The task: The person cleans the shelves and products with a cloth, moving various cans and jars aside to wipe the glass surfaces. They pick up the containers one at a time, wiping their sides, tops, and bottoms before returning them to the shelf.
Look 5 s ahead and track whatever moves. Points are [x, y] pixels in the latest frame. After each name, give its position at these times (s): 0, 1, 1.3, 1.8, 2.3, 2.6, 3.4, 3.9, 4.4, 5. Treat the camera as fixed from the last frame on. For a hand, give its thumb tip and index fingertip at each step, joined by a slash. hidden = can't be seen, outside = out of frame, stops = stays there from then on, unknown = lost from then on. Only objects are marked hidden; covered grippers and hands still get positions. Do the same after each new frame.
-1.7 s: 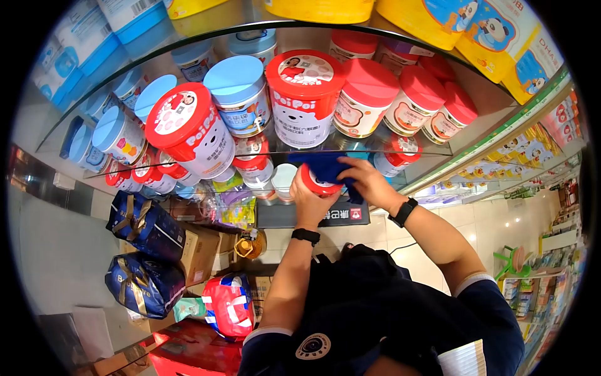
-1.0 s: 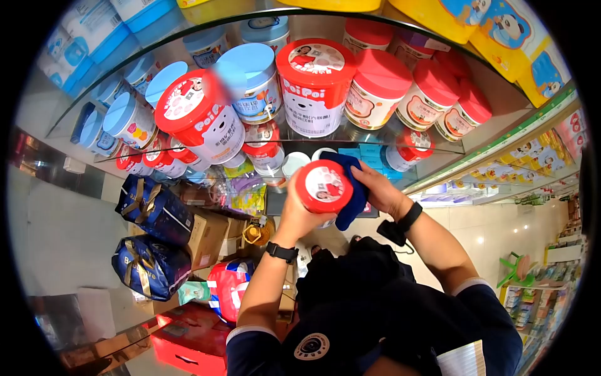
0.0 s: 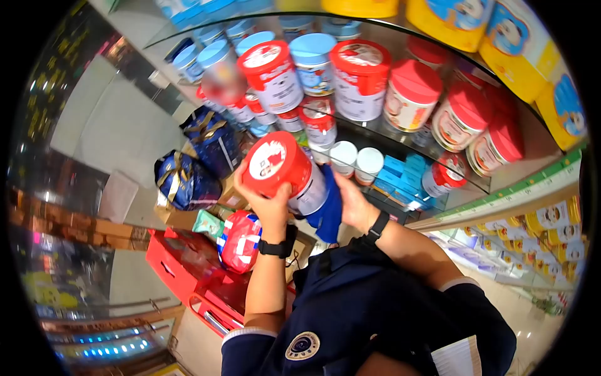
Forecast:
blue cleaning cloth: [328, 209] [425, 221] [429, 220] [418, 223] [398, 215] [389, 210] [292, 170] [305, 175] [285, 192] [311, 189]
red and white PoiPoi can: [286, 175] [416, 153] [421, 155] [416, 157] stops
red and white PoiPoi can: [318, 123] [318, 123] [318, 123] [318, 123] [319, 117] [321, 120] [295, 195] [247, 169] [234, 152] [247, 153]
left hand: [286, 179]/[243, 162] [427, 167]/[408, 145] [430, 166]/[414, 142] [336, 138]/[302, 126] [331, 127]/[294, 109] [332, 134]/[299, 113] [305, 208]/[283, 163] [236, 166]/[217, 158] [211, 142]/[193, 141] [207, 149]/[223, 137]
right hand: [332, 166]/[309, 171] [441, 209]/[428, 206] [450, 209]/[432, 205] [441, 212]/[426, 205] [419, 203]/[404, 202] [406, 195]/[392, 195] [290, 191]/[287, 180] [312, 150]/[304, 154] [288, 145]/[274, 148] [317, 163]/[303, 145]

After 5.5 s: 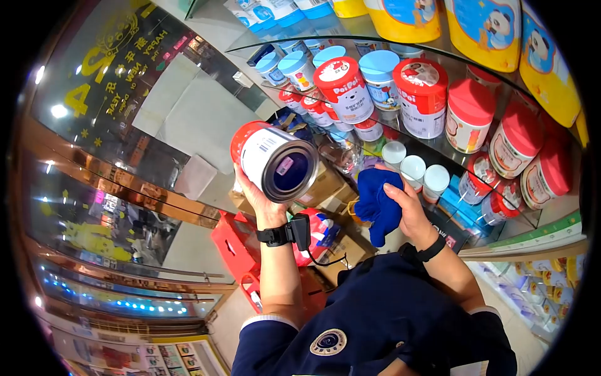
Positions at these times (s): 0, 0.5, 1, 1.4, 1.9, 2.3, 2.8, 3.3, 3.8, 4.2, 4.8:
blue cleaning cloth: [379, 201] [383, 214] [395, 229] [405, 237] [407, 236] [397, 229] [373, 212] [357, 206] [363, 203] [369, 204] [375, 204]
red and white PoiPoi can: [274, 162] [273, 160] [285, 165] [294, 173] [288, 185] [282, 176] [264, 163] [258, 158] [263, 152] [269, 150] [273, 150]
left hand: [236, 164]/[259, 144] [234, 163]/[260, 143] [244, 168]/[269, 148] [257, 175]/[280, 155] [269, 178]/[283, 153] [267, 172]/[280, 147] [253, 161]/[267, 139] [245, 156]/[260, 136] [252, 149]/[266, 128] [257, 146]/[271, 126] [261, 146]/[276, 124]
right hand: [387, 185]/[377, 168] [389, 200]/[377, 183] [399, 217]/[388, 200] [408, 226]/[398, 209] [406, 226]/[398, 208] [394, 217]/[387, 202] [369, 201]/[364, 189] [351, 194]/[348, 183] [357, 191]/[353, 179] [363, 192]/[359, 179] [368, 193]/[363, 180]

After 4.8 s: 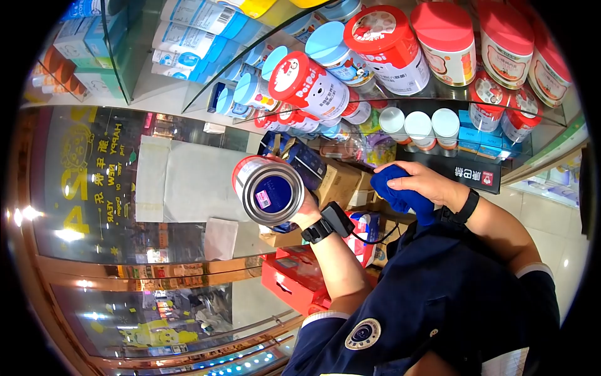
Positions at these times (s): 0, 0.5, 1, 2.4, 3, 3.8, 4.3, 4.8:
blue cleaning cloth: [401, 192] [402, 190] [399, 188] [408, 110] [435, 141] [461, 165] [435, 170] [422, 168]
red and white PoiPoi can: [269, 191] [270, 190] [271, 187] [322, 210] [376, 152] [438, 101] stops
red and white PoiPoi can: [357, 110] [357, 110] [357, 110] [357, 110] hidden hidden [345, 100] [349, 101]
left hand: [255, 193]/[259, 162] [257, 193]/[261, 160] [258, 189]/[262, 158] [287, 225]/[281, 211] [375, 161]/[339, 147] [440, 103]/[415, 85] [346, 107]/[316, 114] [348, 103]/[323, 106]
right hand: [389, 185]/[377, 172] [389, 184]/[377, 173] [388, 183]/[375, 172] [399, 118]/[393, 107] [448, 154]/[437, 149] [478, 173]/[466, 164] [450, 165]/[440, 164] [418, 139]/[419, 145]

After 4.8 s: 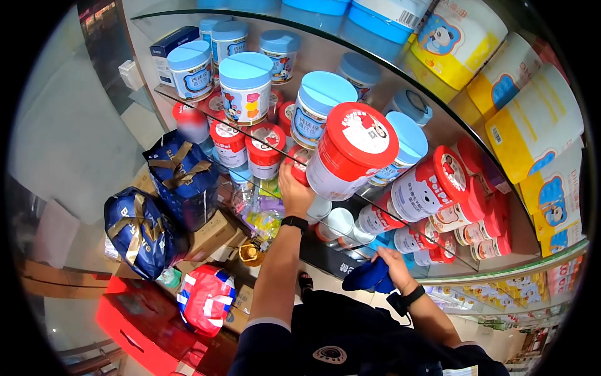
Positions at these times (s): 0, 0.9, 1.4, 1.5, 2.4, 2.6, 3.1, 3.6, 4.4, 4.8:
blue cleaning cloth: [369, 275] [321, 328] [364, 330] [375, 330] [357, 320] [360, 331] [359, 343] [343, 341] [328, 336] [330, 333]
red and white PoiPoi can: [300, 166] [257, 231] [294, 214] [302, 216] [309, 214] [306, 217] [271, 222] [279, 218] [267, 222] [266, 219]
left hand: [317, 177]/[290, 161] [285, 326]/[231, 266] [378, 344]/[291, 283] [383, 344]/[301, 289] [366, 322]/[277, 316] [355, 329]/[267, 305] [266, 312]/[290, 269] [290, 307]/[271, 268] [295, 308]/[249, 262] [290, 305]/[255, 256]
right hand: [377, 251]/[372, 255] [322, 309]/[292, 258] [386, 281]/[335, 263] [396, 278]/[344, 270] [366, 266]/[335, 249] [381, 291]/[347, 242] [360, 325]/[341, 252] [332, 324]/[358, 257] [330, 309]/[339, 258] [327, 309]/[343, 259]

